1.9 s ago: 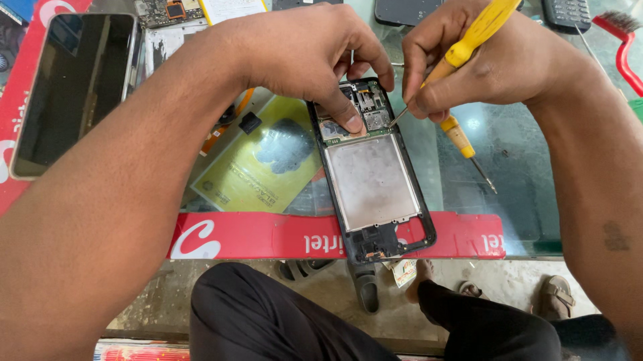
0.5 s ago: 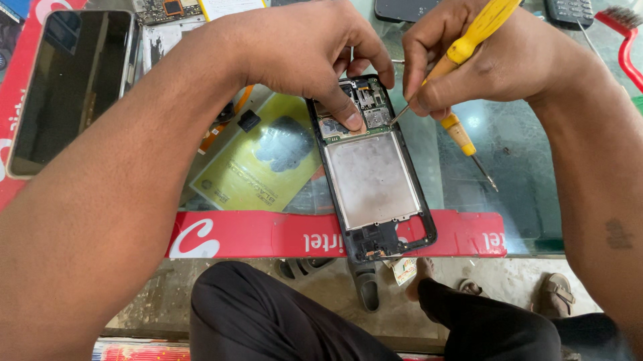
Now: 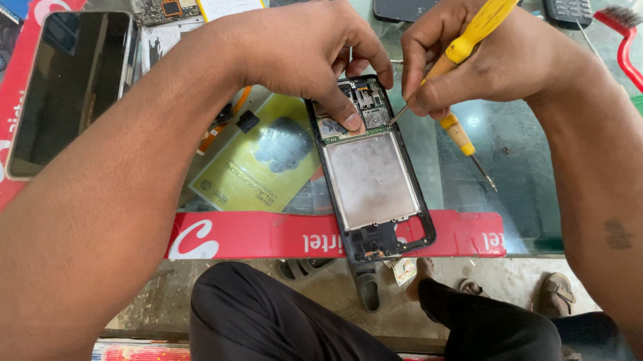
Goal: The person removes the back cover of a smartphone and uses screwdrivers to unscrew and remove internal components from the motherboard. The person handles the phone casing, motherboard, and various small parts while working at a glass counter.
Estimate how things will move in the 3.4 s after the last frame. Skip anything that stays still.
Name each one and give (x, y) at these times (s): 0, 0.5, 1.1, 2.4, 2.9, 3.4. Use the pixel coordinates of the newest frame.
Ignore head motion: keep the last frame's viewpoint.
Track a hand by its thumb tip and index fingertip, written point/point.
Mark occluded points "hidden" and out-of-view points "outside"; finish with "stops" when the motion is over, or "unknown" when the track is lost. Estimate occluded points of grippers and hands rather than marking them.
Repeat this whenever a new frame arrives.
yellow screwdriver with silver shaft: (457, 51) (456, 52) (458, 53) outside hidden hidden
left hand: (347, 134)/(381, 89) (348, 136)/(380, 89) (348, 137)/(382, 89) (359, 132)/(390, 87) (375, 129)/(399, 86) outside
right hand: (416, 113)/(415, 101) (417, 110)/(416, 99) (419, 112)/(416, 101) outside unknown

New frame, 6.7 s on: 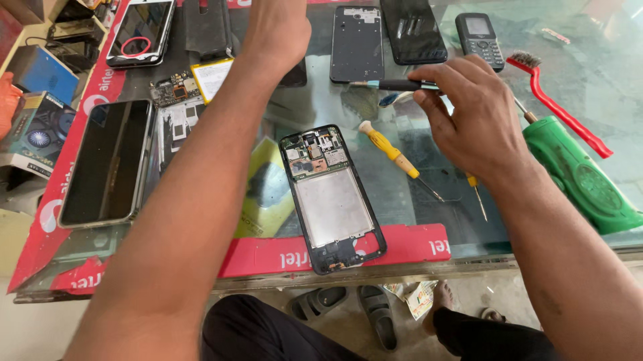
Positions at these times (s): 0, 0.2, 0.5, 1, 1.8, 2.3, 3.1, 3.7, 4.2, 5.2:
black and teal precision screwdriver: (404, 85) (407, 77) (385, 28) (389, 47) (387, 50) (388, 49) (387, 61) (391, 45) (391, 45) (376, 59)
right hand: (419, 90)/(417, 75) (419, 78)/(424, 66) (397, 20)/(400, 24) (400, 46)/(401, 39) (400, 51)/(401, 45) (403, 51)/(403, 47) (377, 71)/(385, 53) (381, 53)/(386, 38) (381, 52)/(386, 38) (375, 68)/(369, 51)

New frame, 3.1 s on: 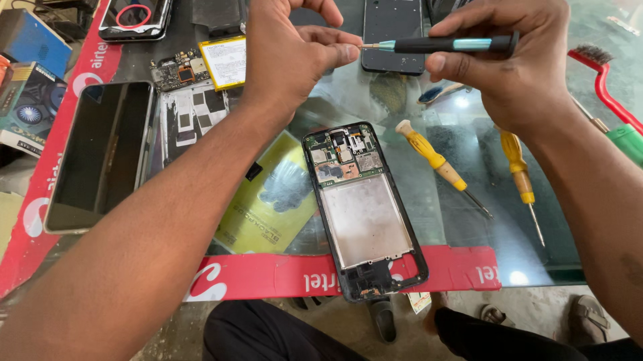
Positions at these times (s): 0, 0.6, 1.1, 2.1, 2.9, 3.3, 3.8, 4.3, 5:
black and teal precision screwdriver: (438, 45) (447, 25) (448, 25) (421, 42) (395, 58) (425, 49) (436, 81) (449, 73) (442, 80)
left hand: (358, 42)/(334, 7) (365, 45)/(345, 15) (369, 48)/(347, 22) (314, 17)/outside (312, 38)/(321, 25) (315, 43)/(322, 27) (343, 110)/(355, 95) (332, 151)/(356, 120) (339, 155)/(355, 124)
right hand: (425, 57)/(436, 35) (435, 35)/(443, 15) (435, 34)/(443, 16) (420, 53)/(414, 32) (394, 73)/(384, 46) (436, 49)/(418, 40) (450, 78)/(441, 84) (481, 62)/(466, 75) (464, 76)/(443, 73)

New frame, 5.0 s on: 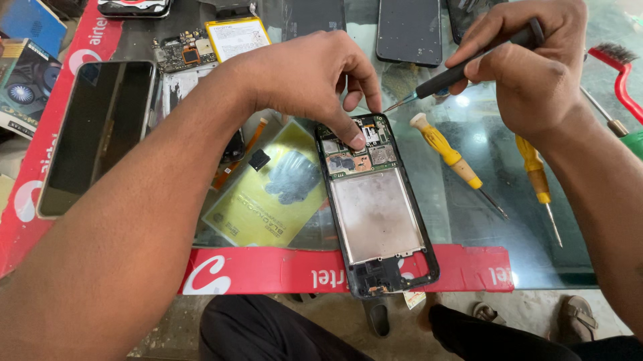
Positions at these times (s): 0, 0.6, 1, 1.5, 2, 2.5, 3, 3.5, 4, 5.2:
right hand: (486, 69)/(463, 64) (480, 74)/(455, 67) (476, 77)/(452, 69) (475, 76)/(454, 70) (474, 77)/(454, 69) (474, 78)/(452, 70) (473, 76)/(451, 70) (471, 74)/(452, 68) (472, 76)/(454, 68) (452, 84)/(459, 63)

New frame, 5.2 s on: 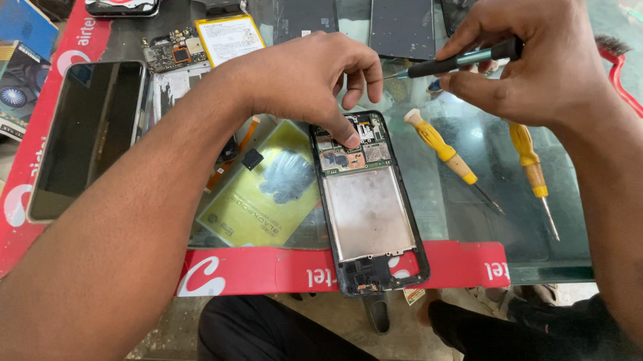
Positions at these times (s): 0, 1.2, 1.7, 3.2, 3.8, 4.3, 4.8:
yellow screwdriver with dark shaft: (451, 157) (419, 10) (417, 43) (404, 52) (407, 62) (406, 54) (403, 59)
black and teal precision screwdriver: (454, 62) (410, 99) stops
left hand: (343, 147)/(364, 103) (346, 145)/(355, 110) (343, 149)/(354, 117) stops
right hand: (445, 80)/(452, 58) (435, 6)/outside (437, 41)/(442, 35) (398, 79)/(428, 37) (396, 95)/(422, 34) (398, 79)/(401, 47) (395, 84)/(395, 63)

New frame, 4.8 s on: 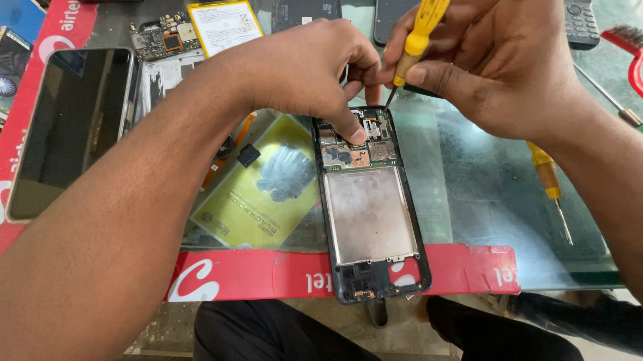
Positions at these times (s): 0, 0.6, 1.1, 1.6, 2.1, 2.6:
right hand: (406, 72)/(406, 49) (397, 80)/(432, 28) (406, 77)/(414, 29) (409, 84)/(418, 39) (404, 77)/(421, 43) (401, 82)/(414, 44)

